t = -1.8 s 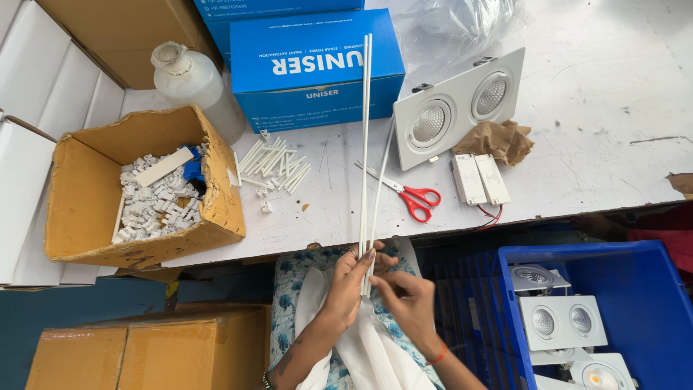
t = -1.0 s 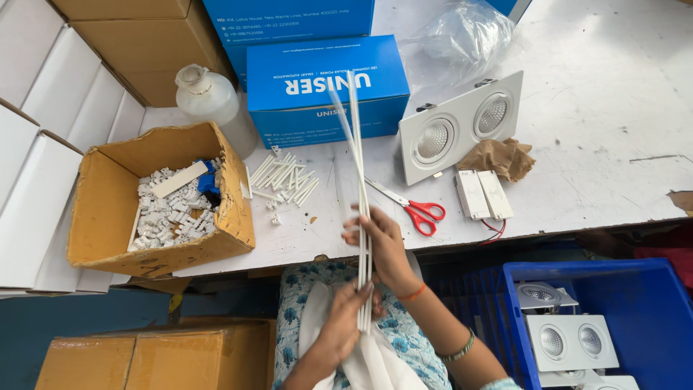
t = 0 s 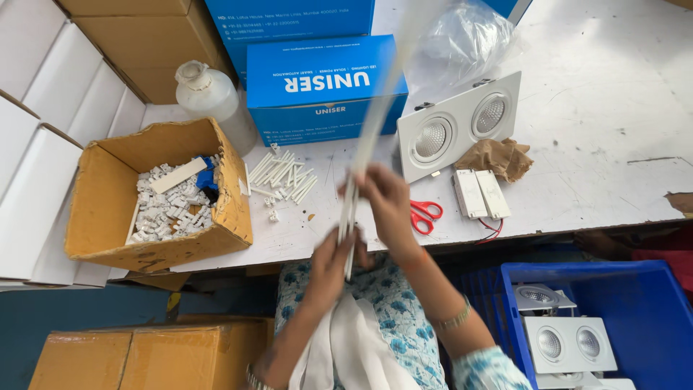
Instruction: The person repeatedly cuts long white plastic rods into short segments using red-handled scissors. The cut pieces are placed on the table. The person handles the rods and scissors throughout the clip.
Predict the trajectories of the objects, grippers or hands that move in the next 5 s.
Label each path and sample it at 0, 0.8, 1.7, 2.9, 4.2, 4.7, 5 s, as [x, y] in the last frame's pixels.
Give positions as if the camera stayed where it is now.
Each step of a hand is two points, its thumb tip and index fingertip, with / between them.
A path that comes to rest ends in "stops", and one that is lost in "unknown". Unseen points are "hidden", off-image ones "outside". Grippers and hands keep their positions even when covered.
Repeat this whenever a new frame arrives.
bundle of long white plastic rods: [366, 146] [339, 122] [346, 127] [343, 134] [343, 146] [355, 155] [363, 158]
red-handled scissors: [412, 207] [412, 207] [412, 207] [412, 207] [430, 236] [386, 241] [380, 236]
left hand: [349, 238]/[362, 238] [349, 206]/[359, 201] [360, 210]/[369, 204] [357, 223]/[363, 226] [345, 235]/[349, 236] [351, 243]/[355, 245] [356, 244]/[359, 245]
right hand: [358, 181]/[350, 175] [349, 247]/[357, 225] [355, 239]/[354, 246] [345, 256]/[365, 235] [430, 269]/[441, 264] [404, 269]/[415, 263] [398, 264]/[413, 253]

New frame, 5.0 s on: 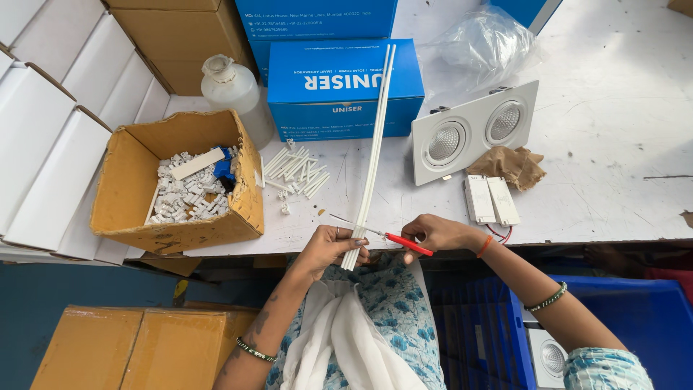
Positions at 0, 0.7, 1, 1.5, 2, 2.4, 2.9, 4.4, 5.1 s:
bundle of long white plastic rods: [375, 157] [373, 153] [381, 123] [381, 123] [381, 123] [381, 123] [381, 122] [368, 142] [369, 146]
red-handled scissors: [387, 235] [391, 235] [400, 236] [438, 200] [425, 212] [418, 201] stops
single short white rod piece: hidden hidden hidden hidden [335, 175] [360, 191] [384, 192] hidden hidden
left hand: [362, 242]/[365, 243] [360, 238]/[363, 241] [350, 235]/[354, 238] [289, 154]/[288, 162] [338, 180]/[340, 179] [366, 195]/[377, 197] [370, 185]/[355, 171] [376, 213]/[376, 209] [372, 220]/[375, 219]
right hand: [403, 264]/[418, 254] [412, 260]/[422, 248] [418, 261]/[437, 245] [454, 220]/[464, 217] [448, 223]/[453, 223] [396, 214]/[393, 202] [376, 203]/[379, 200] [369, 237]/[382, 219] [361, 251]/[378, 222]

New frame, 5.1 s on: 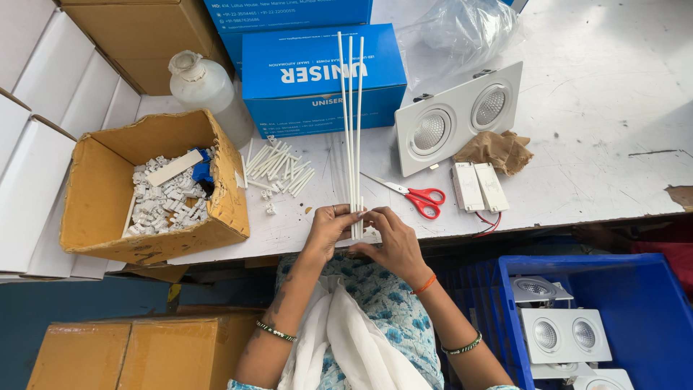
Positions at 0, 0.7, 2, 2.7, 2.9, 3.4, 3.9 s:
bundle of long white plastic rods: [353, 138] [353, 140] [344, 150] [356, 162] [363, 163] [359, 161] [369, 134]
red-handled scissors: [407, 192] [407, 192] [429, 216] [381, 226] [376, 225] [377, 227] [416, 190]
left hand: [361, 214]/[364, 213] [359, 214]/[362, 212] [344, 226]/[346, 224] [348, 237]/[352, 233] [349, 238]/[353, 233] [346, 236]/[349, 233] [309, 200]/[311, 199]
right hand: [351, 247]/[367, 216] [350, 245]/[365, 231] [454, 229]/[454, 218] [400, 250]/[414, 243] [395, 250]/[412, 242] [396, 253]/[408, 244] [428, 212]/[429, 207]

